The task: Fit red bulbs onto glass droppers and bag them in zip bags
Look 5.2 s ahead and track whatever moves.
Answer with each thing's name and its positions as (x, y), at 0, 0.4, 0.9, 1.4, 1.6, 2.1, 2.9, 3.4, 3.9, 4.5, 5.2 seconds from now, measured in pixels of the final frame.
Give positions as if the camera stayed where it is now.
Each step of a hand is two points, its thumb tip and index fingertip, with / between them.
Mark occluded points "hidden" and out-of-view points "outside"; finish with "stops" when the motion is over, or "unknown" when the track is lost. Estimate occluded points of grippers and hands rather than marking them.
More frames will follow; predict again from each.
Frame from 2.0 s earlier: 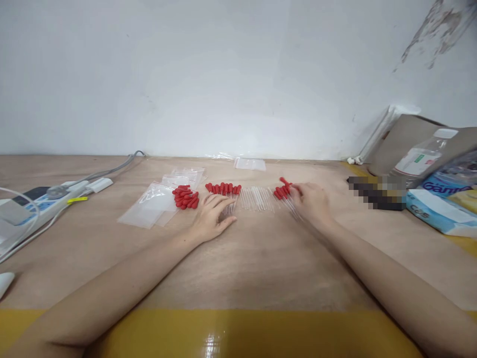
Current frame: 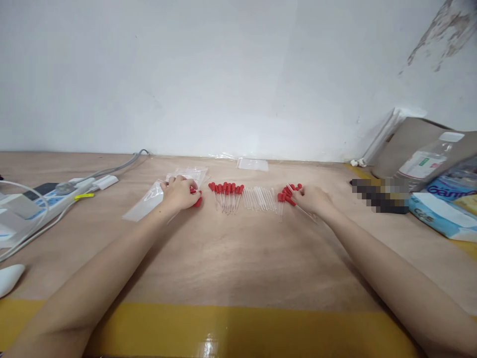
red rubber bulb: (193, 190) (196, 194) (237, 207) (241, 211) (242, 212) (242, 220) (246, 217) (264, 191) (283, 194) (277, 186) (277, 186)
clear glass dropper tube: hidden (263, 203) (258, 209) (256, 210) (256, 214) (256, 221) (256, 218) (277, 199) (293, 204) hidden hidden
left hand: (200, 192)/(197, 190) (198, 194)/(197, 195) (233, 209)/(238, 201) (240, 213)/(246, 210) (243, 215)/(246, 213) (246, 222)/(247, 225) (248, 220)/(249, 218) (244, 217)/(241, 195) (239, 215)/(241, 202) (240, 215)/(241, 206) (221, 198)/(219, 188)
right hand: (295, 192)/(298, 203) (267, 206)/(266, 202) (267, 211)/(261, 210) (263, 214)/(255, 210) (259, 217)/(254, 213) (260, 220)/(255, 221) (258, 219)/(250, 219) (276, 198)/(276, 203) (292, 200)/(299, 199) (285, 196)/(286, 196) (276, 195)/(277, 197)

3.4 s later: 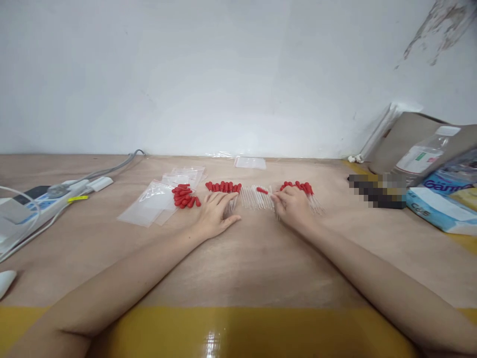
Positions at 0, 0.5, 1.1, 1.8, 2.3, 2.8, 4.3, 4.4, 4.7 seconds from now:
red rubber bulb: (261, 190) (280, 192) (274, 185) stops
clear glass dropper tube: (274, 197) (291, 202) hidden hidden hidden hidden hidden hidden hidden
red rubber bulb: hidden hidden hidden hidden (182, 187) (196, 185) (242, 209) stops
clear glass dropper tube: hidden hidden hidden hidden hidden (277, 202) (258, 210) stops
pile of red rubber bulbs: (185, 196) (185, 196) (185, 196) (185, 196) (188, 200) (203, 200) (199, 198) stops
left hand: (241, 216)/(238, 194) (236, 215)/(238, 201) (237, 215)/(238, 205) (219, 197)/(216, 187) (191, 183)/(188, 182) (205, 182)/(202, 181) (241, 213)/(245, 210) stops
right hand: (274, 196)/(274, 201) (290, 198)/(297, 196) (282, 194)/(284, 194) (274, 193)/(275, 195) (271, 196)/(272, 193) (277, 201)/(280, 205) (264, 216)/(259, 212) stops

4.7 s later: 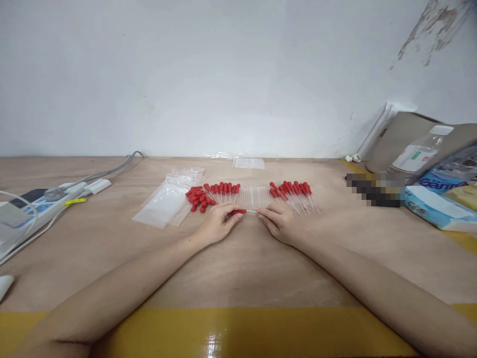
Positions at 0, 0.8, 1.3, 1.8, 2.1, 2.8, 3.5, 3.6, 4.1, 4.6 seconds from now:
red rubber bulb: (241, 212) (241, 218) (242, 215) (241, 222) (242, 222) (283, 187) hidden hidden hidden hidden
clear glass dropper tube: (256, 212) (255, 218) (255, 217) (255, 221) (254, 222) (291, 197) hidden hidden hidden hidden
red rubber bulb: hidden hidden hidden hidden hidden hidden hidden hidden (201, 197) (239, 214)
left hand: (242, 215)/(246, 211) (244, 221)/(247, 219) (244, 219)/(246, 213) (245, 224)/(250, 221) (245, 224)/(250, 221) (210, 194)/(208, 188) (206, 192)/(206, 193) (204, 191)/(204, 195) (215, 201)/(206, 201) (236, 217)/(242, 214)
right hand: (263, 217)/(256, 214) (263, 220)/(256, 220) (260, 219)/(254, 217) (257, 223)/(249, 222) (255, 224)/(246, 224) (290, 191)/(290, 192) (276, 191)/(281, 194) (271, 195)/(276, 200) (270, 197)/(271, 195) (269, 195)/(268, 190)

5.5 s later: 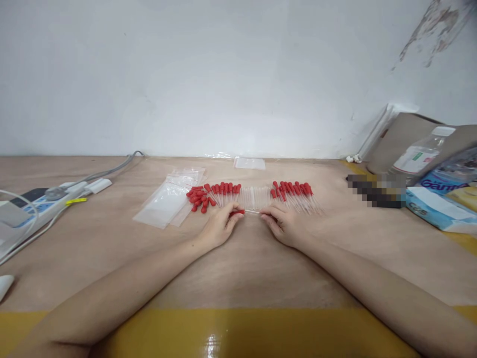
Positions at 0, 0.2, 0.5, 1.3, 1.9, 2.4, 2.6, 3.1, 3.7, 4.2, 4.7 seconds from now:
red rubber bulb: (240, 212) (243, 213) (243, 218) (242, 222) (242, 218) (286, 182) (286, 182) hidden hidden hidden hidden
clear glass dropper tube: (256, 212) (256, 213) (256, 218) (255, 222) (253, 220) (297, 188) hidden hidden hidden hidden hidden
red rubber bulb: hidden hidden hidden hidden hidden hidden hidden (198, 194) (240, 220) stops
clear glass dropper tube: hidden hidden hidden hidden hidden hidden hidden (266, 197) (268, 190) (257, 213) (255, 217)
left hand: (241, 214)/(243, 211) (245, 217)/(249, 212) (245, 221)/(249, 220) (248, 224)/(248, 223) (248, 223)/(249, 219) (215, 200)/(212, 191) (210, 197)/(202, 194) (201, 194)/(202, 195) (237, 222)/(246, 218) (244, 218)/(244, 217) (244, 218)/(246, 215)
right hand: (265, 216)/(259, 216) (263, 217)/(257, 215) (262, 218)/(254, 217) (258, 222)/(253, 222) (254, 220)/(250, 220) (293, 186)/(294, 187) (285, 187)/(288, 189) (270, 196)/(271, 197) (270, 191)/(271, 194) (263, 215)/(257, 212) (261, 220)/(253, 217)

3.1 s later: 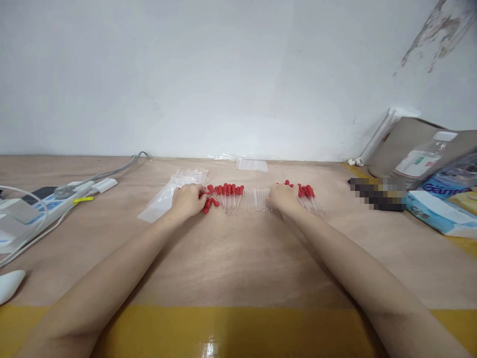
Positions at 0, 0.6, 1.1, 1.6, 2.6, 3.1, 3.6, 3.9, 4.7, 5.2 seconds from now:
red rubber bulb: (202, 194) (244, 220) (245, 215) (244, 217) (246, 223) (244, 220) (243, 222) (267, 186) hidden hidden
clear glass dropper tube: (268, 199) (271, 191) (260, 214) (258, 218) (257, 223) (258, 221) (257, 222) (278, 200) hidden hidden
left hand: (205, 194)/(206, 195) (241, 222)/(249, 218) (247, 218)/(247, 218) (247, 218)/(250, 216) (251, 225)/(252, 223) (249, 223)/(248, 221) (248, 225)/(248, 221) (234, 212)/(230, 197) (216, 203)/(208, 203) (219, 204)/(216, 203)
right hand: (273, 198)/(273, 198) (273, 192)/(274, 196) (266, 216)/(260, 213) (264, 221)/(256, 218) (257, 222)/(258, 226) (259, 221)/(258, 222) (256, 221)/(259, 228) (276, 196)/(279, 206) (275, 197)/(277, 199) (271, 200)/(271, 199)

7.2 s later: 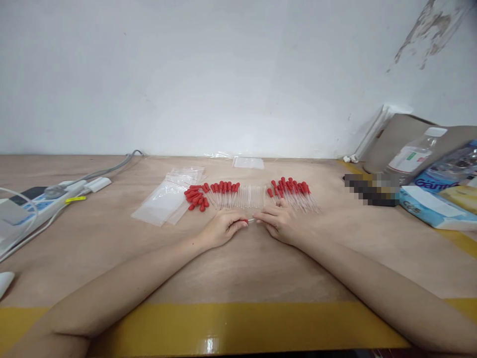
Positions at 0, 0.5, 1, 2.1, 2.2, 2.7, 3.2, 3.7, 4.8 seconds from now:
red rubber bulb: (244, 221) (244, 223) (249, 206) hidden hidden hidden (267, 192) stops
clear glass dropper tube: (256, 220) (255, 223) (265, 209) hidden hidden hidden (274, 202) stops
red rubber bulb: hidden hidden hidden hidden (183, 186) (196, 186) (239, 216) (241, 213) (241, 220)
clear glass dropper tube: hidden hidden hidden hidden (260, 197) (267, 190) (266, 209) (257, 215) (255, 221)
left hand: (248, 223)/(249, 225) (247, 225)/(248, 225) (242, 221)/(240, 203) (186, 184)/(190, 182) (187, 184)/(191, 182) (192, 186)/(192, 187) (233, 217)/(242, 214) (243, 215)/(244, 215) (245, 224)/(247, 222)
right hand: (260, 219)/(254, 218) (252, 223)/(255, 228) (264, 210)/(260, 211) (265, 195)/(265, 195) (265, 196)/(264, 196) (270, 189)/(271, 193) (274, 212)/(268, 211) (263, 218)/(259, 218) (258, 221)/(257, 224)

